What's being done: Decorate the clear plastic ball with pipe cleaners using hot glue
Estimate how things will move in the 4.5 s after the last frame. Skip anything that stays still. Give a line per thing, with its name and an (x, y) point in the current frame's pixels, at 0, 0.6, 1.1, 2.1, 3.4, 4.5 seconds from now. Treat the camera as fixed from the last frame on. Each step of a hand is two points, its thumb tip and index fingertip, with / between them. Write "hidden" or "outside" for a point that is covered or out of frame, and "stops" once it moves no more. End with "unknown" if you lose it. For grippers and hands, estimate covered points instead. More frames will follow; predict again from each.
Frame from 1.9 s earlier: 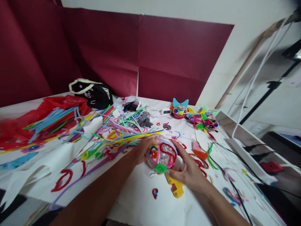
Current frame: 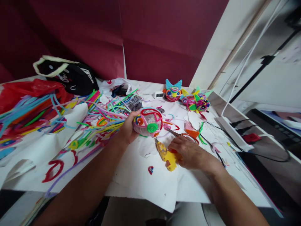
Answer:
yellow hot glue gun: (168, 157) (175, 155) (182, 132) (178, 129) (173, 134) (169, 139)
left hand: (141, 112)/(147, 112) (139, 110)/(143, 109) (147, 115)/(142, 109) (150, 119)/(145, 110) stops
right hand: (179, 158)/(168, 152) (181, 164)/(174, 154) (180, 145)/(176, 145) (177, 139)/(177, 147) (172, 144)/(168, 138) (169, 146)/(169, 145)

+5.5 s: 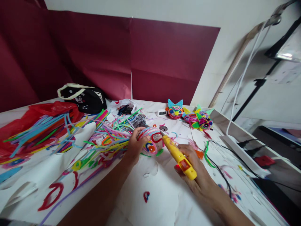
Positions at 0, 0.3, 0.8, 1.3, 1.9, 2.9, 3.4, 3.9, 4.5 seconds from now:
clear plastic ball decorated with pipe cleaners: (151, 141) (143, 135) (150, 142) (163, 149) (165, 150) (168, 149) stops
yellow hot glue gun: (180, 159) (175, 166) (163, 184) stops
left hand: (149, 136)/(145, 130) (138, 129)/(134, 124) (149, 137)/(143, 127) (163, 153)/(159, 133) (165, 157)/(163, 137) (160, 144)/(155, 132) (163, 144)/(158, 136) (163, 143)/(160, 137) (162, 141)/(160, 136)
right hand: (178, 166)/(174, 156) (177, 173)/(173, 167) (178, 187)/(167, 177) (170, 161)/(174, 141) (172, 160)/(176, 143) (181, 150)/(183, 142) (183, 147)/(184, 143) (182, 147)/(183, 143) (181, 148)/(180, 145)

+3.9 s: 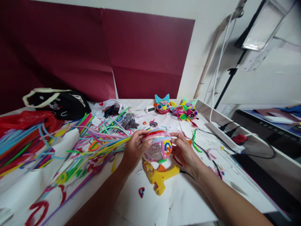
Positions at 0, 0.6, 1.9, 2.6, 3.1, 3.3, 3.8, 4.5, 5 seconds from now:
left hand: (151, 140)/(148, 134) (150, 137)/(148, 133) (164, 161)/(149, 131) (164, 159)/(147, 128) (158, 158)/(144, 129) (159, 162)/(144, 129) (156, 157)/(141, 127) (161, 161)/(144, 128) (161, 163)/(144, 128)
right hand: (169, 140)/(171, 136) (170, 141)/(169, 138) (172, 141)/(169, 136) (170, 142)/(164, 139) (170, 142)/(165, 138) (169, 142)/(166, 140) (171, 138)/(169, 138) (176, 151)/(172, 140) (177, 149)/(174, 138)

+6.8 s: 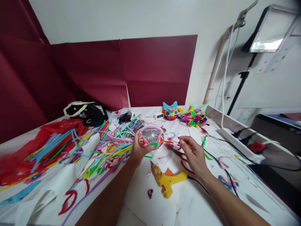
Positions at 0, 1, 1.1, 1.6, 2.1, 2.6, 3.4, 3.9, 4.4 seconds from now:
clear plastic ball decorated with pipe cleaners: (151, 137) (149, 138) (148, 136) (137, 129) (141, 131) (143, 135) (144, 135) (144, 135) (146, 136)
left hand: (154, 146)/(143, 129) (151, 145)/(142, 130) (150, 143)/(140, 129) (139, 135)/(128, 125) (143, 138)/(132, 126) (148, 142)/(136, 127) (147, 140)/(136, 128) (147, 140)/(136, 128) (149, 143)/(138, 130)
right hand: (180, 140)/(178, 140) (175, 146)/(174, 148) (176, 146)/(175, 147) (182, 145)/(178, 143) (173, 149)/(170, 146) (168, 140)/(166, 143) (173, 136)/(171, 138) (173, 139)/(170, 141) (169, 141)/(168, 143)

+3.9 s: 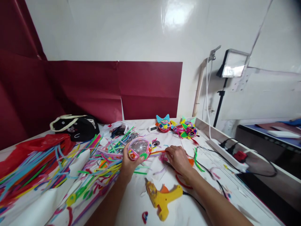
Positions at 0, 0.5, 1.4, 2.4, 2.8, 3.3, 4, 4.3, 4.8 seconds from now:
clear plastic ball decorated with pipe cleaners: (139, 149) (141, 150) (147, 153) (128, 144) (120, 141) (123, 142) (136, 147) (138, 148) (141, 149)
left hand: (143, 155)/(131, 142) (144, 158)/(133, 144) (151, 165)/(137, 143) (137, 150)/(118, 139) (131, 147)/(108, 138) (133, 147)/(111, 138) (142, 154)/(125, 139) (144, 156)/(128, 140) (145, 158)/(133, 140)
right hand: (167, 152)/(165, 155) (164, 154)/(163, 157) (163, 151)/(162, 149) (179, 138)/(180, 137) (196, 147)/(192, 147) (176, 151)/(176, 147) (178, 135)/(175, 134) (174, 135)/(171, 135) (182, 133)/(179, 133)

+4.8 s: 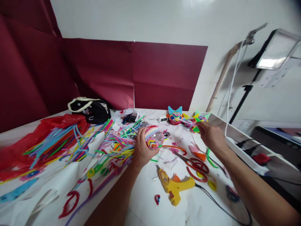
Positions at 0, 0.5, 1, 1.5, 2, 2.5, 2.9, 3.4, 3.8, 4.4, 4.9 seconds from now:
clear plastic ball decorated with pipe cleaners: (154, 137) (155, 138) (158, 140) (159, 141) (160, 142) (160, 143) (160, 142) (160, 143) (160, 143) (161, 144) (158, 141)
left hand: (157, 146)/(147, 128) (158, 147)/(148, 129) (160, 149)/(153, 130) (161, 150)/(155, 130) (161, 151)/(158, 131) (162, 151)/(158, 131) (160, 151)/(158, 131) (161, 151)/(158, 132) (162, 152)/(157, 131) (164, 154)/(155, 131) (164, 151)/(153, 130)
right hand: (199, 126)/(194, 126) (204, 129)/(197, 130) (189, 137)/(186, 137) (183, 142)/(178, 142) (181, 142)/(177, 143) (180, 145)/(178, 146) (180, 151)/(170, 145) (180, 156)/(165, 144) (179, 155)/(164, 144) (175, 150)/(161, 140) (171, 149)/(157, 138)

